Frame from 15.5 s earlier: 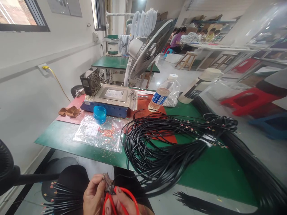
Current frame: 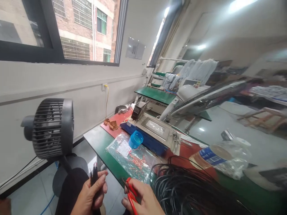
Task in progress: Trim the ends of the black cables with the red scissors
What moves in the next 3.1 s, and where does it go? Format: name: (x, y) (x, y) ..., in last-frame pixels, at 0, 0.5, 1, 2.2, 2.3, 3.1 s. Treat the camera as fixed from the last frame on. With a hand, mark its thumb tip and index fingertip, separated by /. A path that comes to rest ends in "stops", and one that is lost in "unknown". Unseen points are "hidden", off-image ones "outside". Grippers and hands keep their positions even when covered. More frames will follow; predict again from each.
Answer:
red scissors: (130, 194) (142, 174) (141, 175) (151, 171) stops
bunch of black cables: (94, 180) (113, 166) (123, 163) (132, 170) stops
left hand: (104, 172)/(106, 172) (124, 162)/(122, 163) (134, 160)/(131, 163) (142, 173)/(139, 174) (142, 173)/(139, 175) (143, 171)/(141, 173)
right hand: (124, 203)/(129, 199) (137, 176)/(146, 181) (137, 181)/(146, 181) (146, 167)/(148, 179) (145, 169)/(148, 180) (147, 163)/(147, 179)

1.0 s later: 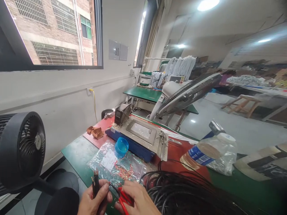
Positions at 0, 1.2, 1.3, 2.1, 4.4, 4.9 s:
red scissors: (122, 198) (131, 193) stops
bunch of black cables: (96, 188) (110, 193) stops
left hand: (108, 182)/(109, 184) (120, 196)/(120, 196) (120, 196)/(120, 197) (120, 195)/(120, 195) (120, 195)/(120, 193) unknown
right hand: (117, 208)/(127, 205) (123, 189)/(128, 204) (122, 193)/(128, 205) (124, 184)/(126, 204) (126, 186)/(126, 205) (124, 187)/(124, 205)

